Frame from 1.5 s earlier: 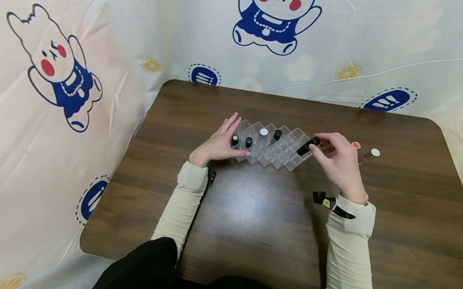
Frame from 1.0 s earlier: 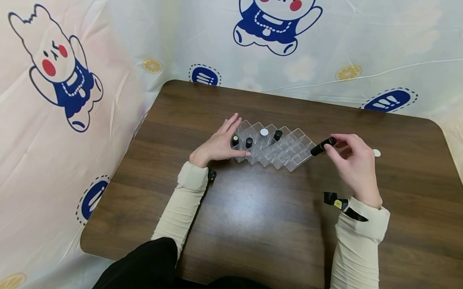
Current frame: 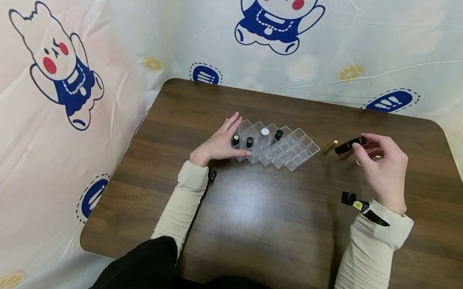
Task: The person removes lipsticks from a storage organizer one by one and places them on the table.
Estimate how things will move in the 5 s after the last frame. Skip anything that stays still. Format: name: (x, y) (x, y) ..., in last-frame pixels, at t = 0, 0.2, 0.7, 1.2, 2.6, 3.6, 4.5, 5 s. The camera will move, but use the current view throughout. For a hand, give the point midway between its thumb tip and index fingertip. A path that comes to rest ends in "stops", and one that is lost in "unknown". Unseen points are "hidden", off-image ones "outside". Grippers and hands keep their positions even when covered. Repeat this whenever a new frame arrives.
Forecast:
slim black lipstick with gold band: (350, 145) (357, 146) (370, 147) (381, 149) (408, 160) (395, 163) (390, 165) (389, 165)
right hand: (353, 140) (360, 139) (375, 141) (387, 143) (417, 154) (399, 158) (393, 160) (393, 159)

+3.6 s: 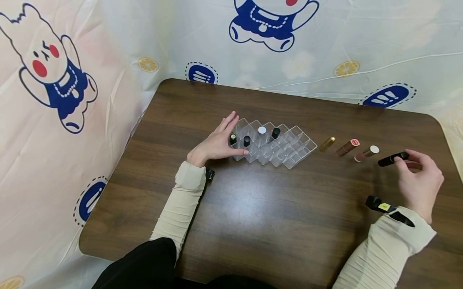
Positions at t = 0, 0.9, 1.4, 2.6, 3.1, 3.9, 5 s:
right hand: (397, 153) (391, 156) (390, 155) (394, 153) (402, 152) (409, 146) (373, 138)

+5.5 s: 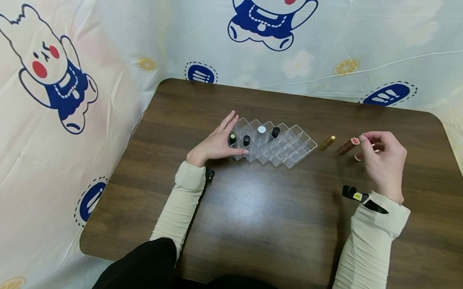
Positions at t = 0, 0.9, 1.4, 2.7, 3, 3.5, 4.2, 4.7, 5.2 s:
right hand: (358, 136) (340, 136) (327, 136) (271, 133) stops

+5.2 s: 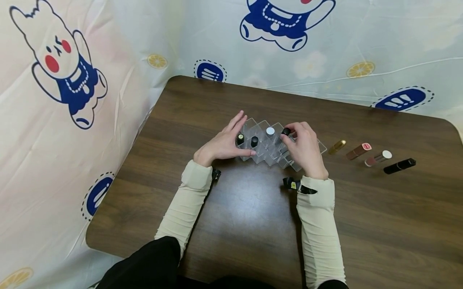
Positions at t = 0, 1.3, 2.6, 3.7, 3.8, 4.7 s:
right hand: (277, 133) (279, 131) (284, 124) stops

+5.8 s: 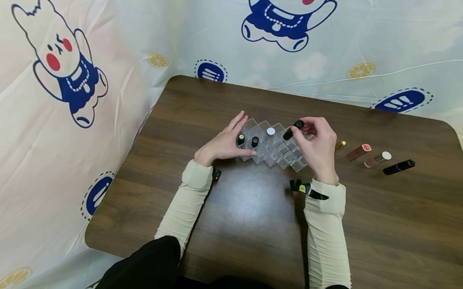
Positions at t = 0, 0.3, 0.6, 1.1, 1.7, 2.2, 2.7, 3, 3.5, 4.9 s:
black lipstick with rounded cap: (293, 130) (296, 131) (300, 132) (309, 135) (316, 138) (323, 141) (332, 144) (336, 145) (341, 148) (347, 154)
right hand: (291, 124) (294, 125) (299, 126) (307, 129) (315, 132) (323, 135) (332, 139) (335, 140) (342, 143) (347, 149)

